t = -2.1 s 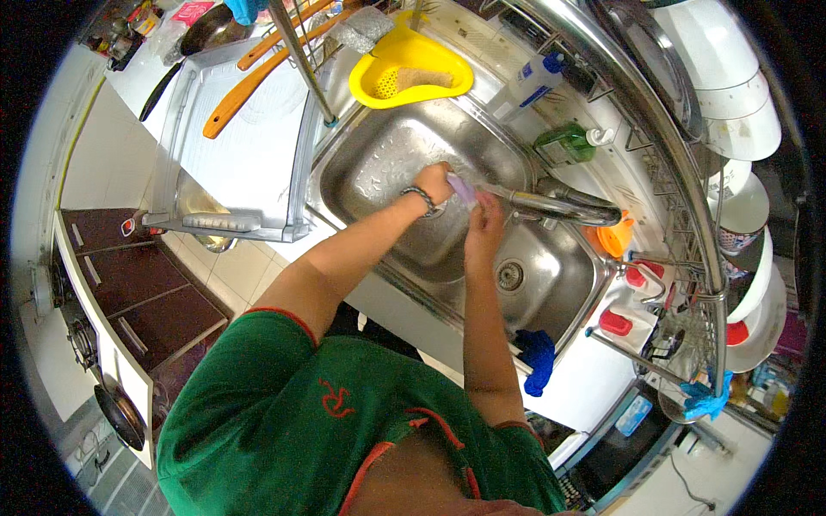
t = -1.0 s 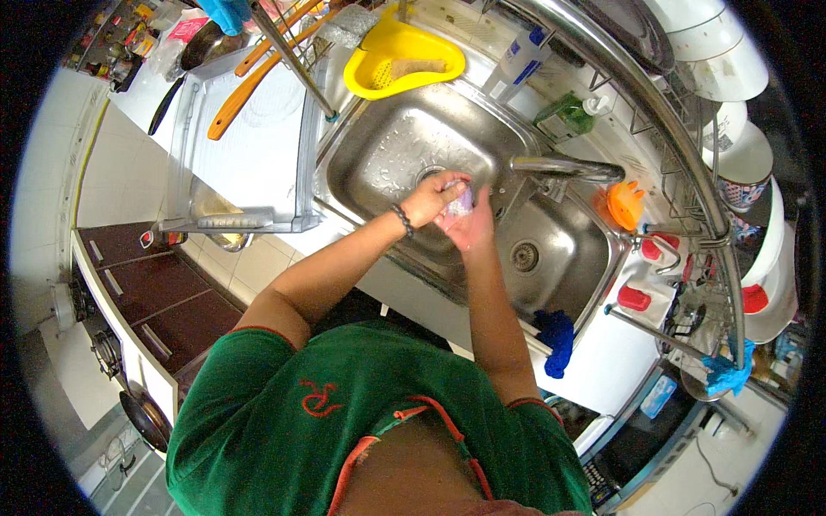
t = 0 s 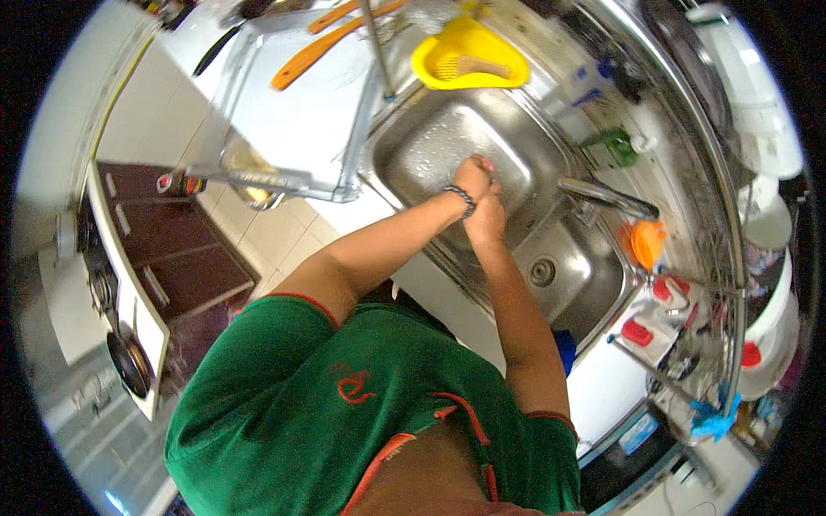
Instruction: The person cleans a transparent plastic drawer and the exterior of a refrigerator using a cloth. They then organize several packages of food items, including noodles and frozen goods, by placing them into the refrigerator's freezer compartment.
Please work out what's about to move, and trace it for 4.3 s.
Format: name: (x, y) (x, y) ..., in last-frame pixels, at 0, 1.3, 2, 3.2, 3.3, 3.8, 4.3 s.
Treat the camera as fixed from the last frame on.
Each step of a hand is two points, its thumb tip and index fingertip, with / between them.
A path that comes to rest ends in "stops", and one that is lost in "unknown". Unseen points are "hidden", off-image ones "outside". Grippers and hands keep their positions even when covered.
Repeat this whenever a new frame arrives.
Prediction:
purple and white cloth: (485, 181) (467, 174) (402, 133) (351, 200) (347, 202) (239, 361) (184, 422)
transparent plastic drawer: (292, 110) (292, 110) (298, 118) (239, 291) (236, 303) (223, 417) (236, 466)
left hand: (486, 170)/(490, 170) (363, 176)/(364, 155) (237, 131)/(238, 123) (231, 376)/(223, 346) (233, 391)/(223, 360) (255, 469)/(241, 446) (285, 496)/(273, 486)
right hand: (464, 190)/(479, 187) (462, 179)/(473, 166) (379, 146)/(390, 126) (343, 191)/(335, 193) (341, 195)/(335, 193) (210, 349)/(217, 347) (151, 424)/(153, 421)

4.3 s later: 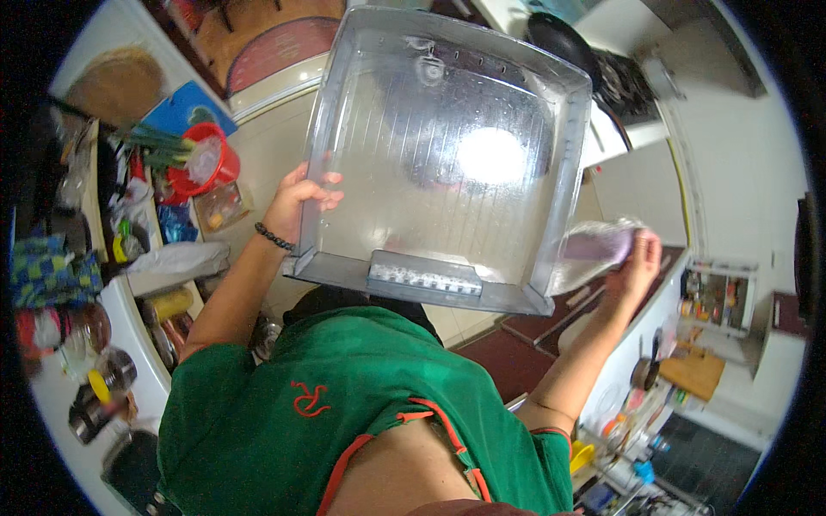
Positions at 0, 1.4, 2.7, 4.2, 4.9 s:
purple and white cloth: (596, 249) (352, 76) outside outside outside
transparent plastic drawer: (441, 161) (306, 45) outside outside hidden
left hand: (316, 191)/(330, 158) (254, 132)/(257, 121) (196, 3)/outside outside outside
right hand: (642, 229)/(638, 230) (354, 100)/(328, 77) outside outside outside

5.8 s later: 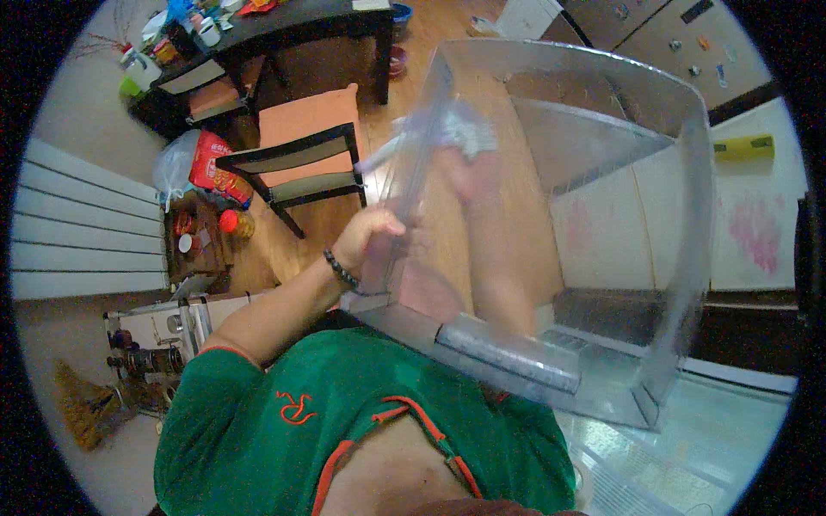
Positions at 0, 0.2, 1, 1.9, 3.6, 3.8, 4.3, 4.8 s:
purple and white cloth: (445, 135) (451, 172) (638, 199) (597, 140) (680, 155) (687, 191) (695, 186) (762, 171)
transparent plastic drawer: (536, 226) (527, 204) (551, 171) (580, 95) (554, 99) (555, 98) (559, 101) (561, 105)
left hand: (397, 227)/(422, 205) (398, 196)/(422, 173) (425, 161)/(444, 147) (510, 83)/(512, 76) (507, 59)/(504, 64) (509, 60)/(508, 65) (513, 56)/(509, 67) (516, 56)/(509, 66)
right hand: (478, 149)/(451, 129) (469, 172)/(448, 150) (642, 224)/(635, 191) (620, 150)/(608, 138) (677, 170)/(682, 164) (681, 188)/(686, 182) (687, 191)/(692, 182) (744, 173)/(750, 166)

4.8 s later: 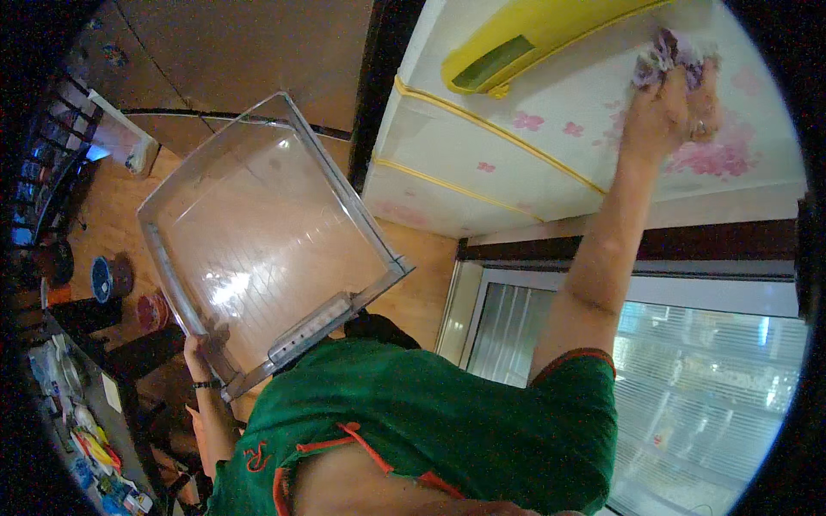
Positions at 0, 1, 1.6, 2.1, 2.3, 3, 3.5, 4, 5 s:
purple and white cloth: (671, 59) (748, 77) hidden hidden hidden outside outside (453, 38) (589, 42)
transparent plastic drawer: (268, 245) (223, 233) (222, 226) (226, 234) (213, 238) (227, 220) (238, 225) (248, 218) (245, 210)
long yellow wrap dispenser: (549, 28) (549, 28) (549, 28) (549, 28) (549, 28) (549, 28) (549, 28) (549, 28) (626, 29)
left hand: (194, 334)/(201, 314) (175, 317)/(190, 311) (190, 320)/(203, 307) (197, 339)/(204, 323) (192, 345)/(197, 327) (189, 345)/(192, 312) (187, 342)/(190, 312) (186, 331)/(188, 301) (182, 317)/(182, 284)
right hand: (620, 80)/(632, 56) (717, 81)/(731, 66) unknown

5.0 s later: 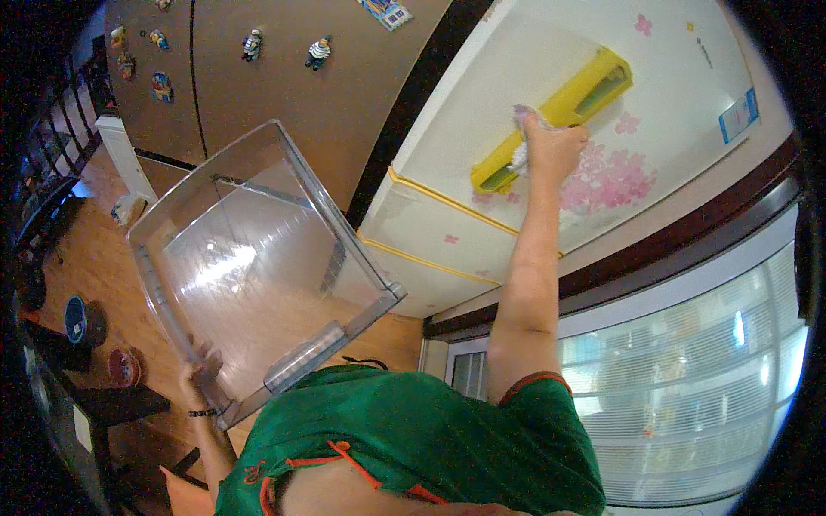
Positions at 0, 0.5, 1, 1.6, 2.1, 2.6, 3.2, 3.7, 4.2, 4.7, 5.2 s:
purple and white cloth: (527, 137) (574, 165) (567, 49) (404, 132) (426, 143) (558, 238) (627, 162) (648, 87) (683, 68) (660, 80) (571, 104)
long yellow wrap dispenser: (552, 120) (597, 136) (577, 113) stops
left hand: (193, 363)/(190, 335) (194, 366)/(192, 340) (195, 369)/(190, 341) (198, 372)/(194, 344) (194, 373)/(195, 346) (180, 359)/(193, 349) (179, 359)/(191, 351) (189, 359)/(200, 350) (196, 363)/(208, 356) (213, 373)/(216, 353) (212, 376)/(210, 354)
right hand: (530, 117)/(573, 132) (582, 137)/(614, 142) (509, 33)/(534, 6) (416, 152)/(407, 134) (448, 167)/(434, 144) (534, 228)/(550, 219) (605, 166)/(626, 154) (635, 109)/(652, 92) (678, 80)/(697, 71) (660, 91)/(668, 75) (564, 122)/(558, 106)

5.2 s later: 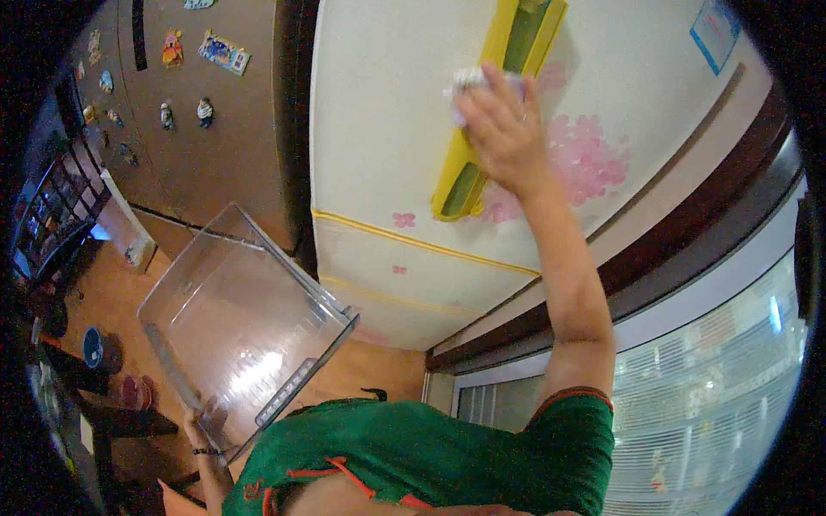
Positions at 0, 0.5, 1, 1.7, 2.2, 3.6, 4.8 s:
purple and white cloth: (480, 93) (509, 38) (504, 63) (453, 178) (494, 144) (454, 197) (400, 207)
transparent plastic drawer: (241, 333) (244, 332) (255, 331) (253, 328) (248, 329) (251, 334) (262, 354)
left hand: (196, 410)/(197, 391) (192, 409)/(197, 396) (196, 407)/(198, 388) (193, 405)/(204, 388) (191, 402)/(197, 384) (191, 413)/(196, 395) (199, 424)/(203, 407)
right hand: (480, 119)/(461, 100) (510, 83)/(495, 61) (493, 102)/(479, 75) (462, 185)/(449, 166) (484, 160)/(507, 129) (419, 221)/(417, 211) (416, 226)/(399, 211)

